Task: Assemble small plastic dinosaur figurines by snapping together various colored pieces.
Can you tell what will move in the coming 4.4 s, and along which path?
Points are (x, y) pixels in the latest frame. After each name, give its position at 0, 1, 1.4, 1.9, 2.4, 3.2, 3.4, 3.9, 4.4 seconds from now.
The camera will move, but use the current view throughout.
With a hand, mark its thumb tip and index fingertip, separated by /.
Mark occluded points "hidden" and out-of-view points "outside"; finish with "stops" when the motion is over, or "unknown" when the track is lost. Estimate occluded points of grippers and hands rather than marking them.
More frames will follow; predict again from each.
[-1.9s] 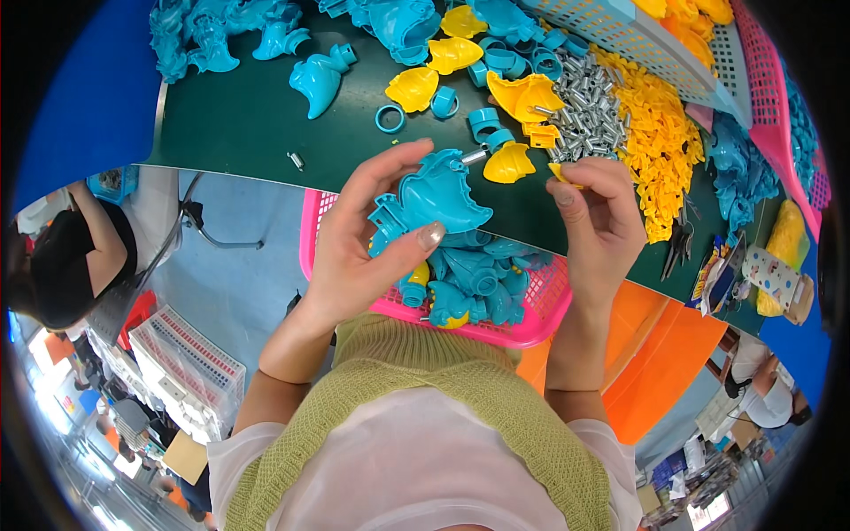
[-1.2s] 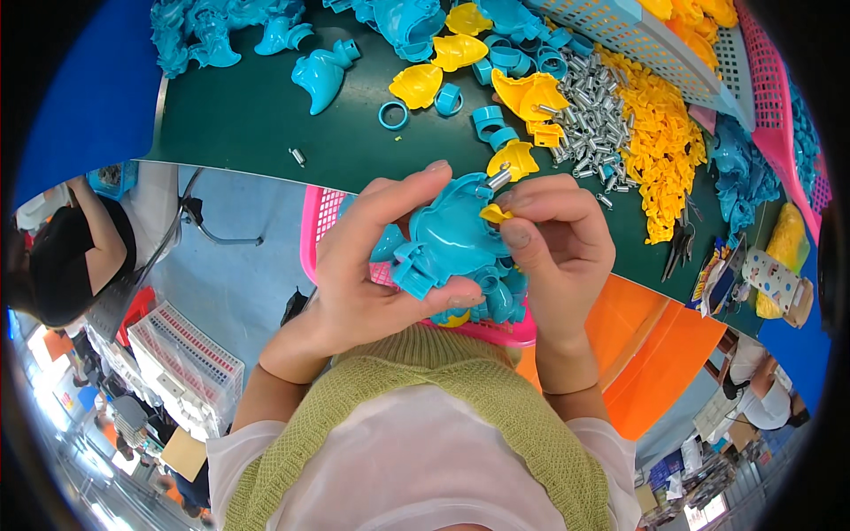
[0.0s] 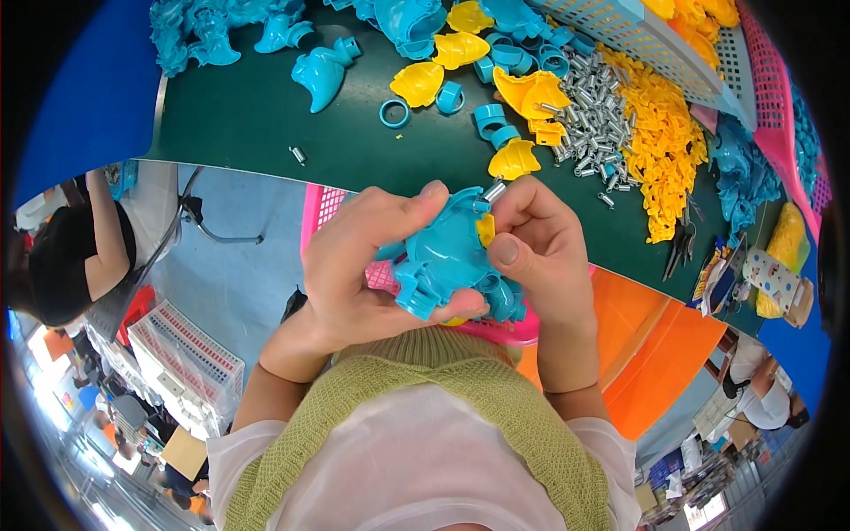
blue dinosaur half shell with spring: (445, 250) (397, 194) (399, 214) (397, 231) (393, 223) (405, 225) (422, 241) (396, 229) (402, 227)
small yellow spike strip: (486, 230) (438, 212) (424, 246) (415, 264) (418, 252) (444, 242) (463, 261) (451, 278) (447, 276)
yellow belly piece: (417, 84) (417, 84) (417, 84) (416, 78) (430, 81) (459, 174) (456, 205) (419, 218) (411, 217)
left hand: (473, 305)/(439, 192) (391, 234)/(378, 142) (357, 229)/(381, 154) (358, 249)/(383, 170) (374, 243)/(387, 173) (413, 268)/(387, 173) (435, 318)/(414, 197) (425, 308)/(406, 203) (401, 266)/(405, 188)
right hand: (495, 248)/(501, 228) (533, 180)/(535, 169) (483, 162)/(488, 150) (425, 106)/(409, 88) (446, 89)/(430, 70) (473, 140)/(476, 111) (474, 194)/(480, 150) (469, 210)/(443, 194) (475, 202)/(443, 191)

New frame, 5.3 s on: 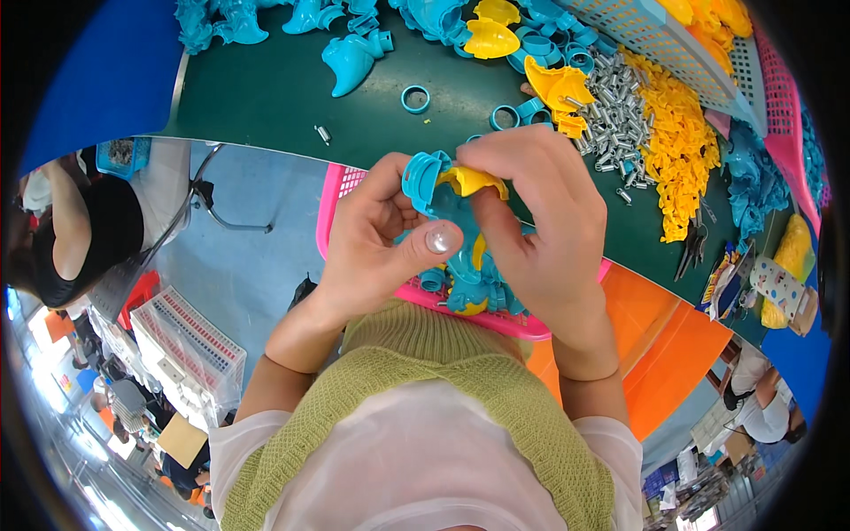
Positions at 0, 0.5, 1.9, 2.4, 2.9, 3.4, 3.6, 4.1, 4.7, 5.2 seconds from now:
blue dinosaur half shell with spring: (438, 196) (433, 197) (472, 209) (473, 203) (475, 198) (478, 196) (482, 198) (487, 201) (492, 205) (501, 215)
small yellow spike strip: (478, 250) (479, 245) (484, 186) (484, 177) (480, 172) (482, 168) (487, 172) (491, 175) (497, 180) (507, 190)
yellow belly piece: (474, 181) (479, 184) (439, 210) (436, 199) (419, 197) (437, 192) (446, 197) (456, 198) (466, 204) (473, 216)
blue dinosaur half shell: hidden hidden hidden hidden hidden hidden hidden hidden (751, 202) (718, 212)
left hand: (452, 226)/(442, 172) (464, 255)/(443, 178) (465, 261)/(462, 151) (457, 246)/(450, 140) (446, 234)/(437, 132) (456, 235)/(445, 128) (460, 240)/(451, 133) (466, 241)/(453, 139) (470, 243)/(464, 142) (480, 252)/(477, 153)
right hand: (500, 184)/(481, 163) (483, 205)/(470, 165) (501, 199)/(498, 173) (495, 197)/(500, 167) (598, 101)/(597, 78) (715, 158)/(723, 146) (720, 157)/(745, 151) (734, 156)/(752, 157) (750, 190)/(761, 195) (715, 177)/(726, 171)

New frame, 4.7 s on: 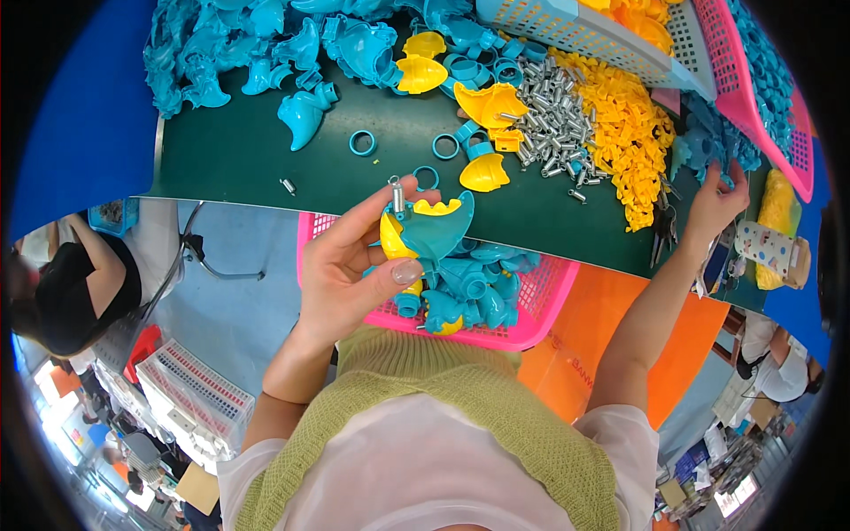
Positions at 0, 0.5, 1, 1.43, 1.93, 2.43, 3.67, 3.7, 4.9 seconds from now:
blue dinosaur half shell with spring: (434, 231) (445, 238) (456, 236) (464, 224) (417, 207) (420, 211) (441, 237) stops
small yellow spike strip: (436, 207) (447, 214) (460, 211) (460, 208) (414, 183) (440, 189) (460, 208) stops
yellow belly piece: (393, 236) (404, 244) (415, 243) (423, 253) (382, 229) (425, 248) (453, 273) stops
blue dinosaur half shell: (719, 170) (678, 189) (586, 230) (485, 241) (493, 200) (466, 216) (488, 227) (488, 227) (481, 227)
left hand: (419, 268)/(403, 178) (429, 274)/(416, 186) (442, 278)/(431, 187) (457, 286)/(433, 196) (415, 268)/(380, 171) (450, 279)/(417, 178) (443, 293)/(426, 207) stops
right hand: (714, 158)/(728, 160) (676, 154)/(687, 146) (640, 223)/(629, 193) (497, 235)/(499, 180) (524, 226)/(512, 160) (470, 260)/(475, 202) (500, 278)/(485, 200) (500, 278)/(485, 200) (479, 278)/(476, 207)

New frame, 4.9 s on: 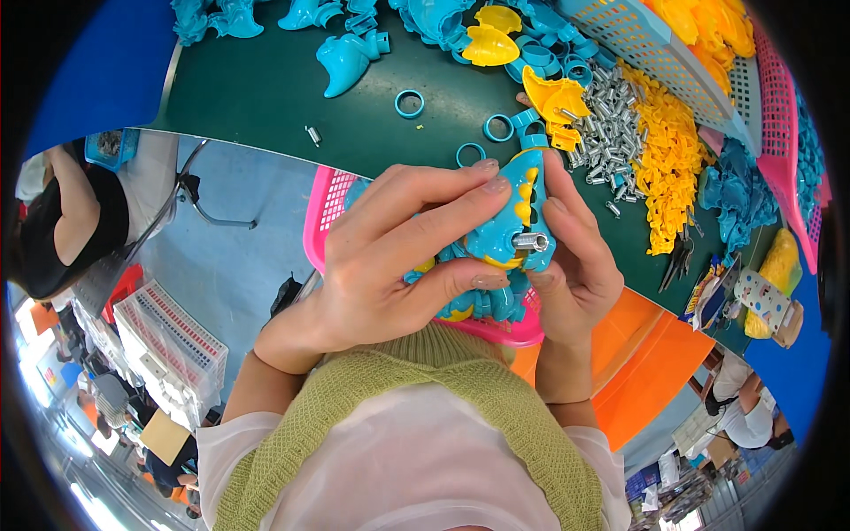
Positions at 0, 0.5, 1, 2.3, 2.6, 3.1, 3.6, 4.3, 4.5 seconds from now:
blue dinosaur half shell with spring: (501, 223) (501, 226) (500, 239) (499, 251) (503, 259) (489, 245) (474, 234) (472, 227) (413, 179)
small yellow spike strip: (526, 196) (526, 199) (523, 206) (533, 254) (520, 246) (496, 234) hidden hidden hidden
yellow belly piece: (502, 263) (504, 264) (491, 272) (474, 256) hidden hidden hidden hidden hidden
blue dinosaur half shell: (542, 226) (543, 228) (532, 232) (518, 245) (515, 252) (497, 218) (478, 262) (475, 255) (422, 203)
left hand: (484, 281)/(496, 189) (484, 285)/(498, 193) (495, 298)/(504, 193) (489, 290)/(499, 227) (498, 289)/(504, 237) (489, 301)/(480, 191) (487, 320)/(493, 200) (479, 303)/(472, 191) (437, 227)/(414, 143)
right hand: (528, 278)/(541, 202) (535, 283)/(544, 204) (508, 281)/(524, 223) (497, 301)/(522, 226) (506, 293)/(518, 238) (496, 284)/(537, 213) (489, 289)/(530, 211) (521, 278)/(542, 212) (566, 192)/(574, 179)

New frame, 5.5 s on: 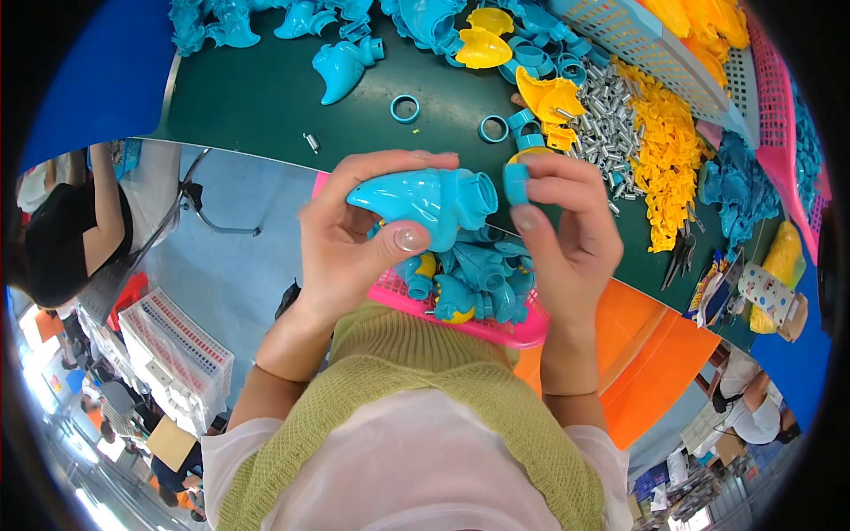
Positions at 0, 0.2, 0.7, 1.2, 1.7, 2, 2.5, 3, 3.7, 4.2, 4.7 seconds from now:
blue dinosaur half shell with spring: (422, 198) (425, 204) (436, 214) (444, 221) (442, 235) (435, 240) (409, 279) stops
blue dinosaur half shell: (432, 223) (433, 229) (444, 236) (451, 242) (448, 259) (441, 259) (421, 270) (421, 270) (421, 270) hidden hidden
blue plastic ring: (515, 183) (516, 190) (528, 208) (505, 226) (494, 247) (479, 247) hidden hidden hidden hidden hidden
blue dinosaur half shell: (344, 66) (344, 66) (344, 66) (344, 66) (344, 66) (344, 66) (344, 66) (335, 62) (372, 177) (449, 193) (447, 210)
small metal spring: hidden hidden hidden hidden hidden hidden hidden hidden hidden (587, 146) (505, 207)
left hand: (429, 236)/(416, 153) (438, 250)/(421, 157) (453, 256)/(444, 173) (455, 261)/(449, 179) (442, 255)/(452, 199) (438, 271)/(438, 191) (345, 134)/(335, 100) (355, 92)/(331, 47) (401, 167)/(400, 122) (452, 234)/(442, 141) (474, 227)/(461, 166)
right hand: (506, 209)/(517, 185) (510, 222)/(533, 175) (528, 238)/(545, 207) (500, 256)/(518, 199) (477, 283)/(486, 226) (511, 249)/(513, 193) (548, 210)/(538, 186) (534, 212)/(523, 192) (601, 177)/(604, 163) (587, 154)/(596, 144) (512, 228)/(523, 211)

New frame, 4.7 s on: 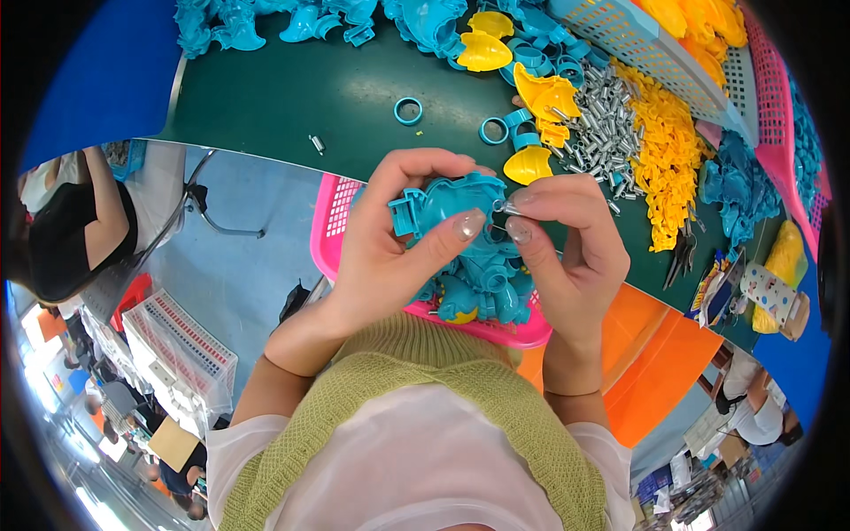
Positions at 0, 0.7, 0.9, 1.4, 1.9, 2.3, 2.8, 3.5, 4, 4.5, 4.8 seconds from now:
blue dinosaur half shell: (449, 208) (435, 215) (428, 215) (432, 223) (466, 204) (465, 204) (470, 218) (476, 237) (470, 240) (466, 235) (465, 232)
small metal spring: (506, 207) (490, 213) (484, 216) (492, 228) (525, 172) (518, 172) (519, 177) (520, 184) (511, 181) (502, 174) (503, 173)
small yellow spike strip: hidden hidden hidden hidden hidden hidden hidden (538, 207) (517, 212) (506, 210) (498, 213)
left hand: (475, 226)/(463, 167) (470, 213)/(455, 183) (471, 209)/(446, 187) (471, 213)/(438, 184) (478, 242)/(464, 131) (479, 241)/(473, 146) unknown
right hand: (513, 227)/(524, 211) (505, 228)/(508, 217) (492, 236)/(503, 219) (487, 242)/(504, 233) (616, 214)/(628, 189) (638, 187)/(646, 182) (647, 184)/(653, 178) (536, 228)/(559, 202) (511, 238)/(534, 212) (503, 237)/(521, 223) (498, 239)/(515, 227)

